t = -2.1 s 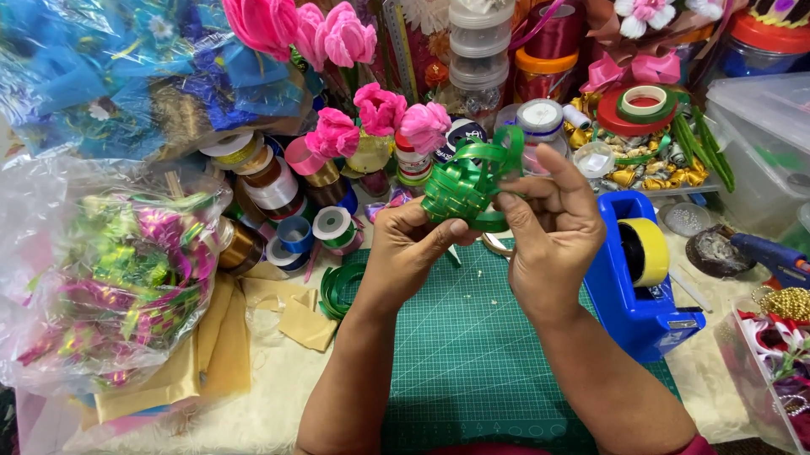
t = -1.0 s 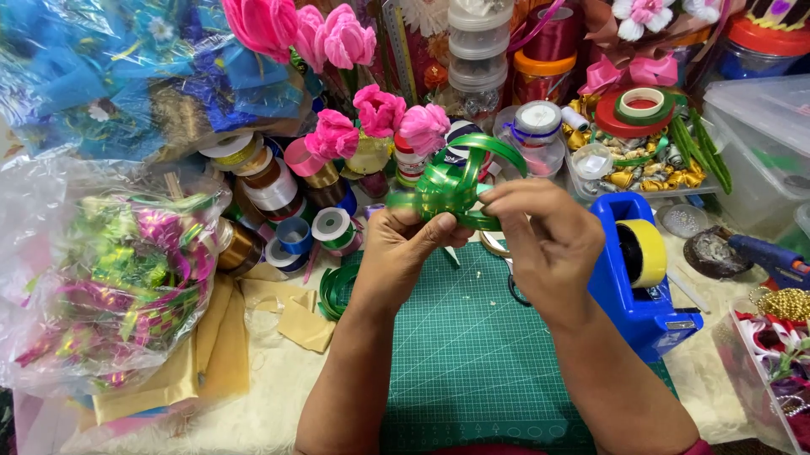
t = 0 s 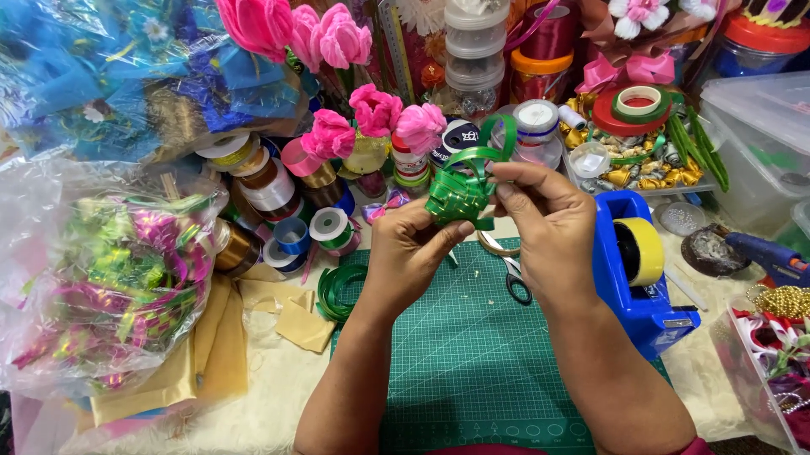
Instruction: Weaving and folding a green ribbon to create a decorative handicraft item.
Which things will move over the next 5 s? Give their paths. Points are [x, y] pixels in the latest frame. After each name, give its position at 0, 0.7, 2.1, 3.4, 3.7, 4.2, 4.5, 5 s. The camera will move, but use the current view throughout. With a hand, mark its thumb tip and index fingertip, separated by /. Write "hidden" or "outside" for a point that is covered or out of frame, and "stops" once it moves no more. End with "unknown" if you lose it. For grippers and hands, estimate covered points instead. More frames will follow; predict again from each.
woven green ribbon piece: [459, 195] [453, 199] [452, 192] [441, 169] [455, 179] [442, 176] [438, 179] [416, 175]
left hand: [476, 217]/[474, 209] [457, 229]/[460, 232] [450, 221]/[453, 223] [444, 199]/[442, 190] [457, 202]/[453, 192] [450, 199]/[454, 198] [443, 202]/[450, 195] [433, 193]/[434, 186]
right hand: [497, 183]/[496, 165] [482, 221]/[488, 164] [481, 223]/[496, 160] [461, 212]/[486, 189] [495, 192]/[500, 188] [470, 205]/[486, 195] [466, 203]/[471, 204] [491, 208]/[491, 189]

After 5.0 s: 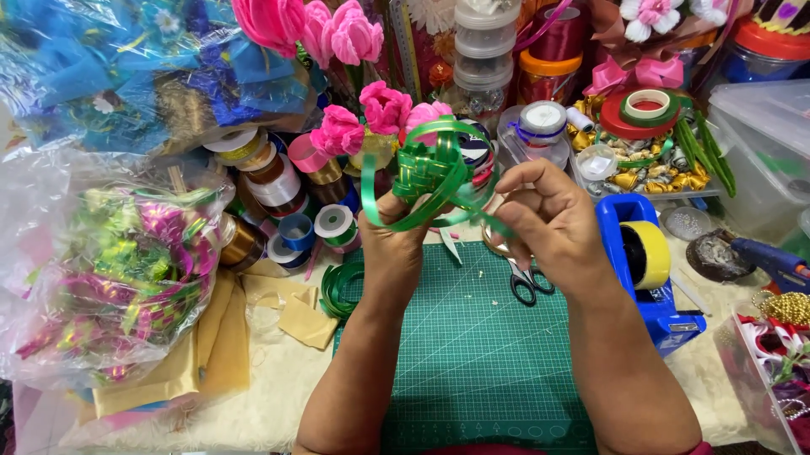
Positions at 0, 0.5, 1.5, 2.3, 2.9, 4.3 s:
woven green ribbon piece: [428, 173] [432, 175] [448, 182] [456, 182] stops
left hand: [444, 191]/[445, 184] [453, 194]/[454, 189] [457, 199]/[462, 188] [458, 200]/[464, 192] [468, 211]/[469, 195] [465, 206]/[471, 210]
right hand: [502, 207]/[502, 188] [510, 206]/[548, 172] [485, 207]/[497, 205] [482, 201]/[475, 204] [486, 204]/[489, 216] [481, 212]/[486, 206]

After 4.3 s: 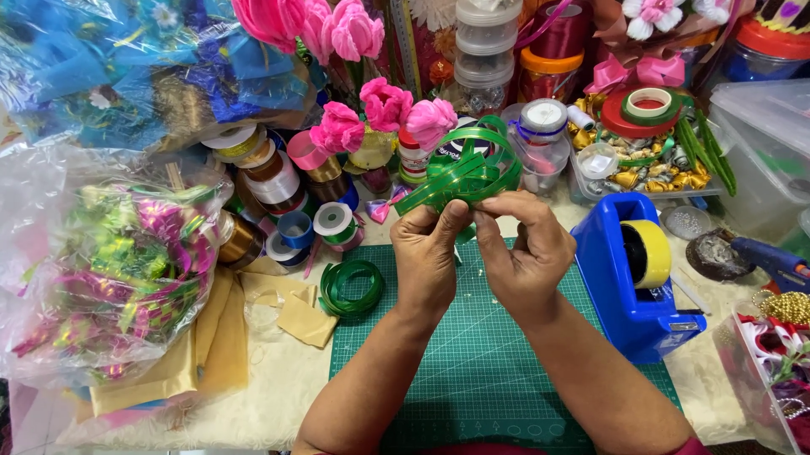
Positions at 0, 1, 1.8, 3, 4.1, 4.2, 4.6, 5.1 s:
woven green ribbon piece: [462, 179] [470, 173] [467, 176] [469, 181] [475, 178] [474, 177] [477, 181] [481, 180]
left hand: [466, 203]/[471, 207] [470, 200]/[479, 199] [469, 210]/[470, 209] [479, 220]/[477, 214] [471, 204]/[490, 206] [472, 204]/[492, 205] [477, 202]/[501, 206] [478, 210]/[495, 206]
right hand: [482, 208]/[487, 203] [489, 200]/[516, 166] [490, 204]/[502, 171] [504, 204]/[508, 170] [483, 205]/[496, 190] [483, 204]/[498, 189] [487, 207]/[506, 181] [491, 207]/[519, 179]

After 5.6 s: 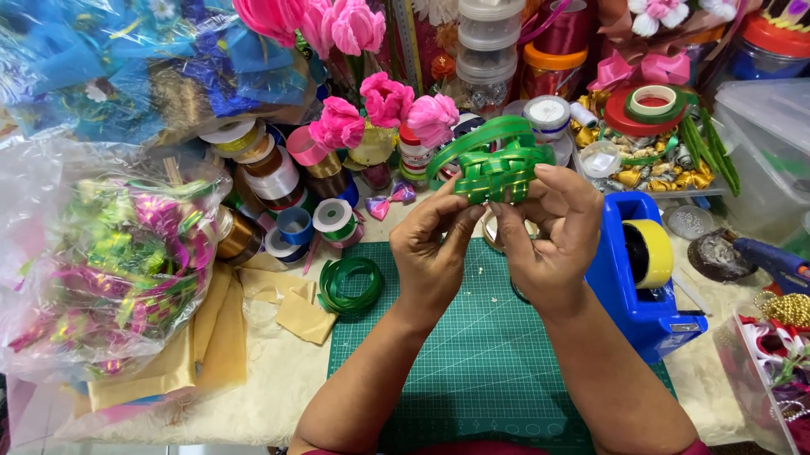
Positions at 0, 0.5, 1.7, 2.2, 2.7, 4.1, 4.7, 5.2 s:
woven green ribbon piece: [495, 172] [501, 169] [498, 175] [492, 176] [492, 181] [478, 205] [482, 208] [469, 207]
left hand: [477, 207]/[469, 201] [475, 208]/[472, 202] [479, 213]/[473, 202] [489, 219]/[472, 212] [464, 210]/[454, 207] [410, 188]/[432, 176] [452, 230]/[466, 176] [451, 207]/[474, 172]
right hand: [500, 199]/[544, 164] [508, 199]/[550, 161] [500, 207]/[535, 168] [493, 214]/[533, 170] [498, 215]/[534, 169] [478, 227]/[493, 176] [484, 237]/[505, 180] [462, 239]/[448, 204]

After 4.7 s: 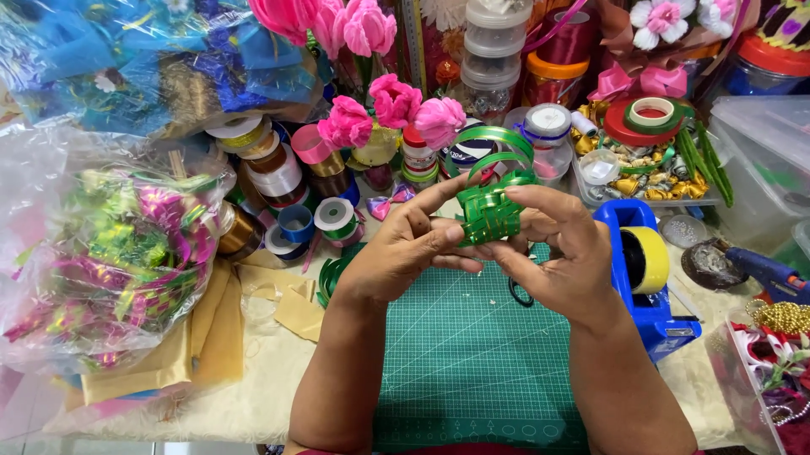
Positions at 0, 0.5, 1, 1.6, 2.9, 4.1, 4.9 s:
woven green ribbon piece: [490, 210] [477, 208] [466, 218] [465, 222] [462, 225] [461, 228] [454, 226]
left hand: [460, 230]/[474, 178] [460, 208]/[481, 174] [480, 203]/[485, 204] [479, 215]/[489, 198] [481, 227]/[494, 195] [481, 257]/[478, 236] [480, 255]/[480, 219]
right hand: [490, 238]/[514, 182] [469, 239]/[459, 204] [474, 248]/[458, 205] [479, 253]/[469, 203] [495, 221]/[489, 210] [472, 260]/[474, 260] [472, 254]/[471, 245]

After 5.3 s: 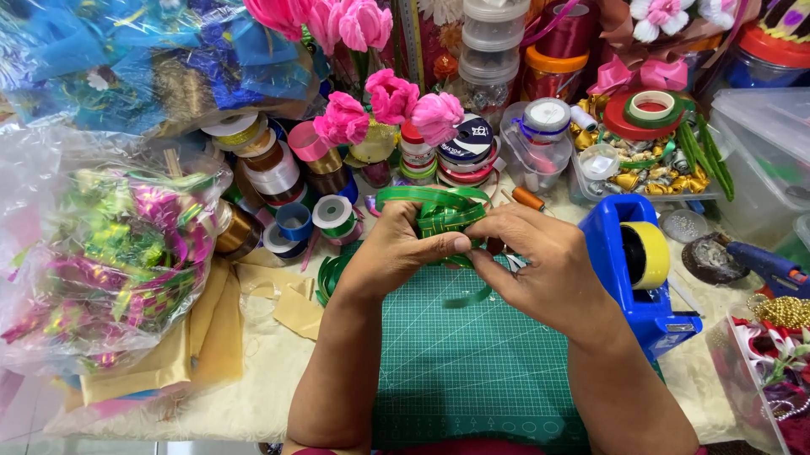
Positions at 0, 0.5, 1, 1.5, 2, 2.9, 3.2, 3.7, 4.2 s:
woven green ribbon piece: [447, 220] [432, 205] [417, 195] [424, 205] [431, 208] stops
left hand: [478, 242]/[474, 213] [452, 214]/[450, 183] [442, 203]/[434, 165] [452, 211]/[447, 175] [461, 220]/[457, 182] [453, 215]/[452, 180] [449, 209]/[446, 174] [458, 212]/[453, 175] [452, 208]/[451, 172]
right hand: [470, 244]/[463, 234] [482, 242]/[489, 233] [503, 187]/[480, 171] [519, 201]/[503, 173] [498, 205]/[491, 190] [516, 200]/[507, 183] [481, 241]/[476, 225] [466, 232]/[465, 222] [458, 225]/[463, 216]

